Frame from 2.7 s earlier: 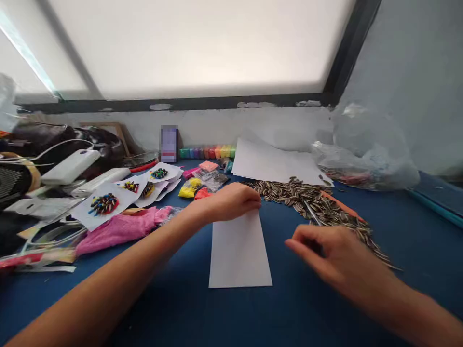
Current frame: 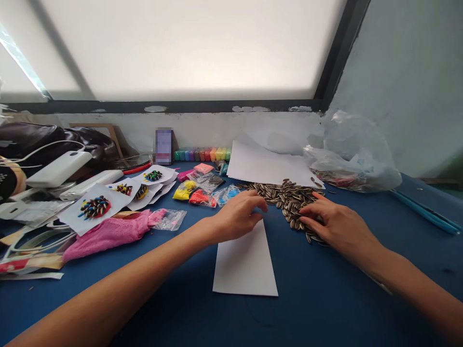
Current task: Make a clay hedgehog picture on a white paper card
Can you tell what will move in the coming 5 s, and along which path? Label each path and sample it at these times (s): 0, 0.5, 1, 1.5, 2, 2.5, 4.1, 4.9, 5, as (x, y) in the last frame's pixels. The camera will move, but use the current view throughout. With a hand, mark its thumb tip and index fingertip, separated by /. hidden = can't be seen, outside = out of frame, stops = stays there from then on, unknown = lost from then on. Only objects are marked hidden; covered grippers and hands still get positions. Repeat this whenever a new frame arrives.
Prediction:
slim metal craft knife: (373, 278) (373, 278) (373, 278) (373, 278) (373, 278) (338, 234) (312, 199) (300, 202) (303, 204)
left hand: (260, 215)/(265, 215) (264, 222)/(267, 225) (265, 223)/(267, 226) (264, 223)/(267, 226) (264, 223)/(268, 225) (264, 223)/(268, 225) (277, 241)/(284, 235) (272, 273)/(276, 231) (266, 266)/(283, 235)
right hand: (302, 216)/(299, 218) (312, 207)/(308, 212) (323, 195)/(329, 210) (307, 235)/(317, 245) (349, 256)/(359, 262) (347, 244)/(356, 248) (303, 198)/(304, 208) (302, 205)/(302, 206) (303, 208)/(304, 209)

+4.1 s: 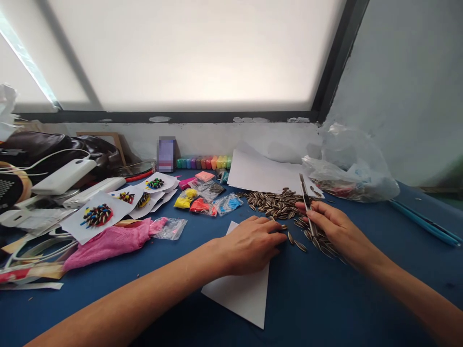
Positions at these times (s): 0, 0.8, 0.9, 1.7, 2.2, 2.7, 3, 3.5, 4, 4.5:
folded white paper card: (241, 274) (246, 268) (250, 269) (253, 263) (254, 262) (254, 263) (254, 264) (254, 261) (252, 262) (237, 245)
slim metal craft knife: (309, 210) (298, 212) (300, 214) (290, 233) (306, 232) (300, 236) stops
left hand: (276, 251)/(283, 245) (271, 284)/(275, 241) (265, 277)/(282, 245) (264, 255)/(260, 225) (271, 270)/(264, 228) (254, 237)/(247, 231) (255, 236)/(252, 224) (256, 235)/(264, 222) (256, 234)/(261, 225) (250, 211)/(255, 212)
right hand: (301, 208)/(303, 217) (300, 216)/(300, 216) (301, 219)/(302, 219) (293, 235)/(301, 252) (295, 221)/(297, 236) unknown

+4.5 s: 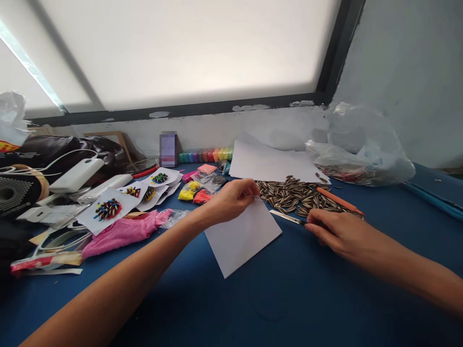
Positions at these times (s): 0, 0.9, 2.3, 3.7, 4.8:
slim metal craft knife: (302, 223) (303, 236) (306, 237) (306, 239) (306, 242)
left hand: (253, 199)/(257, 200) (257, 211)/(266, 204) (269, 242)/(277, 236) stops
right hand: (305, 224)/(314, 236) (306, 235)/(308, 242) (316, 238)/(302, 237) (313, 244)/(301, 241) (316, 246)/(297, 237)

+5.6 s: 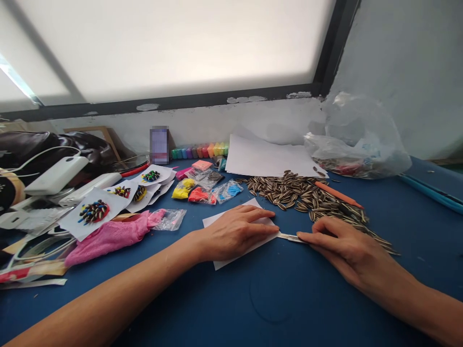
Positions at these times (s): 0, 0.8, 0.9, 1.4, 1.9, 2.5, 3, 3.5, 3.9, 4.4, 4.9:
folded white paper card: (241, 233) (242, 233) (242, 231) (247, 229) stops
left hand: (268, 237)/(279, 233) (264, 232)/(277, 229) (265, 230)/(278, 228) (266, 225)/(275, 229) (262, 238)/(279, 228) (255, 240)/(277, 230) (245, 235)/(275, 228) (242, 235)/(273, 229) (240, 239)/(273, 228) (241, 247)/(273, 231) (247, 237)/(265, 225)
right hand: (313, 244)/(294, 238) (309, 244)/(289, 238) (310, 243)/(292, 238) (313, 239)/(297, 235) (314, 239)/(297, 235) (312, 240)/(295, 236) (311, 241)/(295, 239) (308, 241)/(291, 237) (307, 241)/(292, 240) (304, 237)/(290, 238) (304, 234)/(288, 233)

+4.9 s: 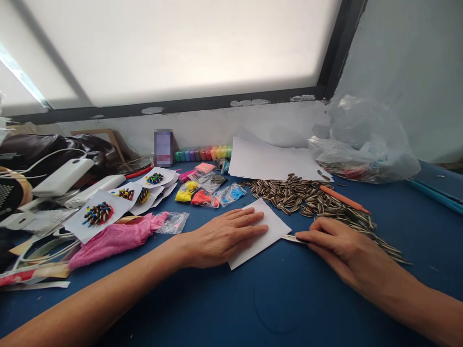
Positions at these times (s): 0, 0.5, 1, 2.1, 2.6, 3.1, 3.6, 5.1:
slim metal craft knife: (304, 241) (309, 238) (307, 241) (303, 243) (300, 244) (297, 245) (295, 248) (284, 256)
left hand: (250, 243)/(268, 231) (256, 237)/(275, 225) (263, 246)/(278, 231) (250, 238)/(276, 231) (257, 245)/(276, 234) (252, 247)/(274, 233) stops
right hand: (309, 241)/(293, 239) (315, 240)/(301, 240) (314, 242)/(297, 239) (310, 246)/(296, 245) (307, 246)/(292, 246) (304, 248)/(290, 247) (302, 250)/(286, 249) (292, 256)/(277, 258)

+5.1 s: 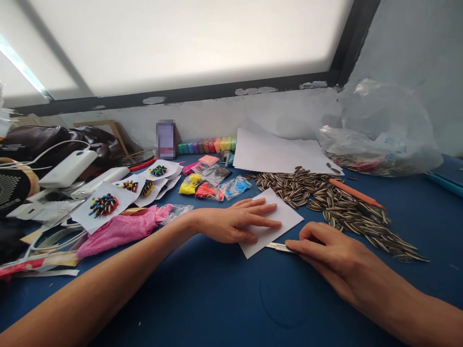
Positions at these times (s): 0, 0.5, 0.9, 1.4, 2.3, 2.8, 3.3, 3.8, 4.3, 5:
folded white paper card: (267, 222) (267, 221) (267, 221) (267, 220) (270, 219) (269, 219) (271, 220) (269, 218) (266, 222) (271, 211)
slim metal craft knife: (292, 250) (288, 254) (284, 256) (284, 254) (285, 253) (280, 255) (279, 257) (306, 259) (340, 241) (336, 234)
left hand: (257, 240)/(282, 226) (257, 240)/(282, 226) (256, 240)/(280, 226) (249, 238)/(280, 218) (250, 243)/(274, 227) (250, 243)/(275, 227) (250, 244)/(276, 228) (249, 243)/(276, 225) (254, 213)/(250, 205) (258, 203)/(258, 201)
right hand: (302, 251)/(285, 252) (297, 254)/(282, 258) (294, 256)/(277, 256) (296, 255)/(276, 253) (298, 254)/(276, 253) (295, 256)/(274, 257) (295, 258)/(274, 260) (318, 256)/(303, 266) (351, 244)/(344, 251) (341, 238)/(334, 241)

